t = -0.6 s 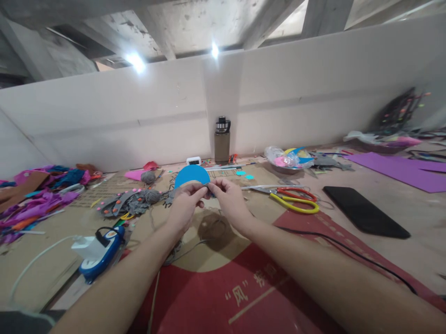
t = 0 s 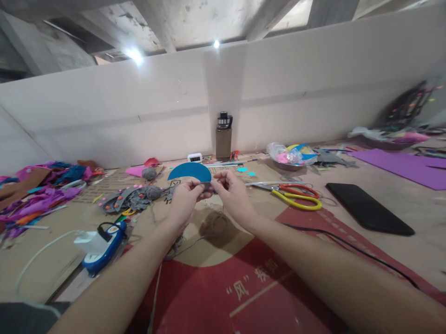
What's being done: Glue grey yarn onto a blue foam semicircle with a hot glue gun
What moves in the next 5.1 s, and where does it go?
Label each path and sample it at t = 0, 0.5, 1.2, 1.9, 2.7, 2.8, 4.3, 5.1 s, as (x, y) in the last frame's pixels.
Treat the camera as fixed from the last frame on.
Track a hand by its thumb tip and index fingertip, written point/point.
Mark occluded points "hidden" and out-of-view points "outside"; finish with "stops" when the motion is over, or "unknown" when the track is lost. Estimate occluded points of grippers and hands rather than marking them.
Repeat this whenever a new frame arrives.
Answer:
blue foam crescent: (192, 170) (197, 165) (196, 170) (188, 165) (177, 162) (178, 161) (179, 161) (175, 159)
blue hot glue gun: hidden hidden hidden (233, 183) (224, 187) (226, 178) (214, 175) (222, 176)
grey yarn strand: (208, 230) (207, 229) (206, 231) (203, 229) (208, 214) (208, 213) (205, 217) (208, 214)
left hand: (209, 184)/(203, 186) (211, 183)/(206, 184) (211, 184)/(208, 185) (200, 180)/(198, 182) (190, 175)/(189, 178) stops
right hand: (213, 181)/(214, 179) (215, 179)/(213, 181) (215, 181)/(213, 183) (212, 185)/(211, 191) (231, 194)/(232, 192) (231, 190)/(232, 187) (219, 187)/(218, 184) (221, 187)/(223, 185)

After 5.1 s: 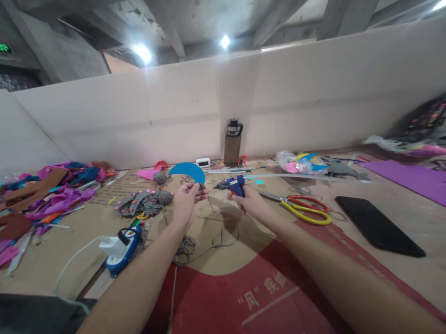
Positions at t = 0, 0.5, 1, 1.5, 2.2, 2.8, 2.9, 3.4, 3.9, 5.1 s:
blue foam crescent: (188, 169) (205, 173) (201, 170) (202, 170) (220, 178) (229, 178) (228, 180) (228, 179) (204, 167) (207, 176)
blue hot glue gun: (233, 186) (243, 195) (243, 195) (243, 195) (243, 195) (243, 195) (243, 195) (243, 195) (243, 195) hidden
grey yarn strand: (220, 223) (221, 222) (229, 224) (230, 226) (227, 229) (228, 228) (228, 228) (229, 229) (217, 221) (214, 227)
left hand: (201, 183)/(199, 185) (210, 188)/(208, 187) (210, 187)/(208, 188) (213, 188)/(209, 189) (217, 191)/(214, 190) (218, 192)/(217, 192) (218, 192)/(217, 193) (217, 191)/(215, 192) (193, 180)/(193, 182) (199, 185)/(197, 186)
right hand: (232, 195)/(233, 194) (212, 196)/(216, 185) (221, 187)/(223, 192) (220, 188)/(222, 193) (217, 193)/(220, 196) (220, 191)/(222, 195) (220, 192)/(223, 195) (221, 192)/(223, 196) (233, 191)/(234, 196) unknown

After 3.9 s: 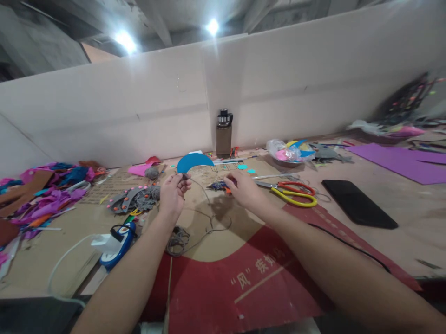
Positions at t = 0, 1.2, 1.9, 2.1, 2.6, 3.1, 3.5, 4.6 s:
blue foam crescent: (194, 160) (198, 169) (201, 167) (202, 168) (200, 167) (197, 166) (196, 165) (211, 169)
blue hot glue gun: (220, 186) hidden (217, 177) (217, 177) (217, 176) (218, 176) (220, 175) hidden
grey yarn strand: (210, 212) (207, 218) (208, 219) (208, 219) (209, 219) (208, 217) (208, 216) (220, 215)
left hand: (184, 173)/(184, 176) (190, 178)/(188, 179) (194, 179)/(193, 181) (195, 179)/(192, 181) (193, 177)/(191, 180) (191, 176)/(189, 180) (188, 175)/(186, 178) (198, 178)/(199, 180)

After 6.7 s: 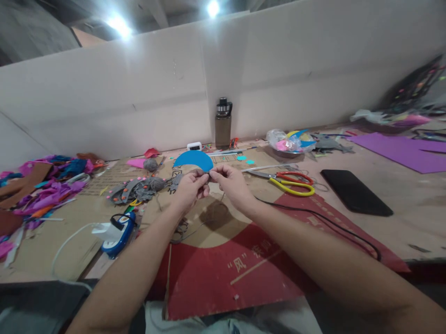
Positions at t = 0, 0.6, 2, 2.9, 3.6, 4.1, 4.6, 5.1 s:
blue foam crescent: (194, 159) (194, 160) (177, 151) stops
blue hot glue gun: hidden hidden (224, 177) (225, 152) (218, 164) stops
grey yarn strand: (220, 204) (220, 206) (208, 204) (205, 209) stops
left hand: (212, 175)/(207, 178) (209, 174)/(206, 176) (190, 164)/(190, 167) (190, 168)/(190, 170) (194, 169)/(194, 173) (194, 169)/(194, 173) (193, 168)/(192, 171) (191, 167)/(190, 171)
right hand: (211, 172)/(211, 175) (212, 175)/(215, 173) (231, 187)/(232, 185) (223, 167)/(225, 159) (218, 175)/(214, 163) stops

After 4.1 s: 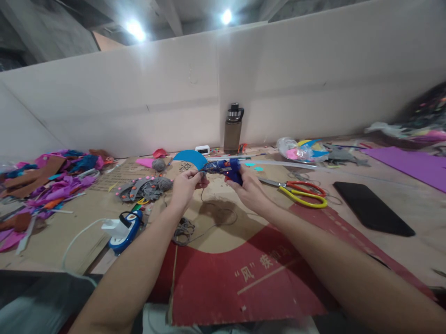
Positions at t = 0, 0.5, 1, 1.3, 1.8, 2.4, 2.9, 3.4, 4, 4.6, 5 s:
blue foam crescent: (191, 157) (190, 156) (188, 156) (187, 155) (185, 154) (200, 158) (203, 158) (202, 155) (205, 156) (220, 167) (230, 161)
blue hot glue gun: (228, 168) (228, 167) (228, 167) (229, 166) (231, 166) (226, 179) hidden hidden hidden hidden hidden
grey yarn strand: (211, 212) (211, 211) (211, 210) (211, 209) (212, 208) (215, 207) (222, 207) (227, 206) stops
left hand: (204, 172)/(203, 175) (203, 170)/(202, 174) (201, 169)/(199, 173) (200, 169)/(199, 173) (198, 168)/(197, 171) (207, 173)/(207, 174) (210, 174)/(210, 174) (213, 173)/(211, 175) (216, 175)/(215, 178) (223, 180)/(217, 177) (219, 176)/(217, 174)
right hand: (228, 179)/(226, 169) (229, 179)/(226, 169) (230, 178)/(228, 168) (230, 178)/(228, 167) (231, 177)/(231, 170) (226, 180)/(228, 176) (217, 177)/(218, 178) (220, 172)/(222, 178) (220, 175)/(224, 177) (220, 175)/(225, 179) (220, 177)/(221, 179)

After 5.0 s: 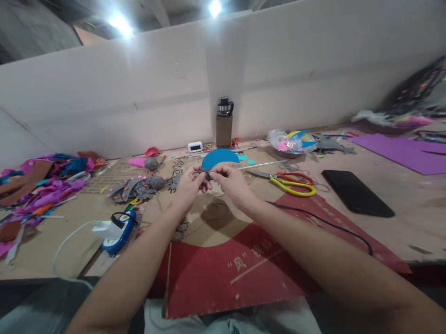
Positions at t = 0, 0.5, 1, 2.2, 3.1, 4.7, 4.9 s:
blue foam crescent: (220, 156) (220, 160) (204, 152) (190, 147) (197, 153) (197, 161) (194, 164)
blue hot glue gun: hidden hidden (209, 177) (209, 177) (209, 177) (222, 154) (218, 160)
grey yarn strand: (218, 201) (217, 202) (213, 201) (209, 198) (206, 202) stops
left hand: (209, 172)/(208, 170) (209, 174)/(207, 173) (195, 166)/(195, 169) (186, 165)/(182, 168) (190, 170)/(190, 169) (190, 170)/(190, 172) (192, 170)/(191, 174)
right hand: (211, 172)/(211, 175) (212, 172)/(213, 176) (213, 175)/(214, 175) (210, 180)/(214, 182) (220, 173)/(220, 171) (221, 173)/(223, 161) (218, 175)/(216, 170)

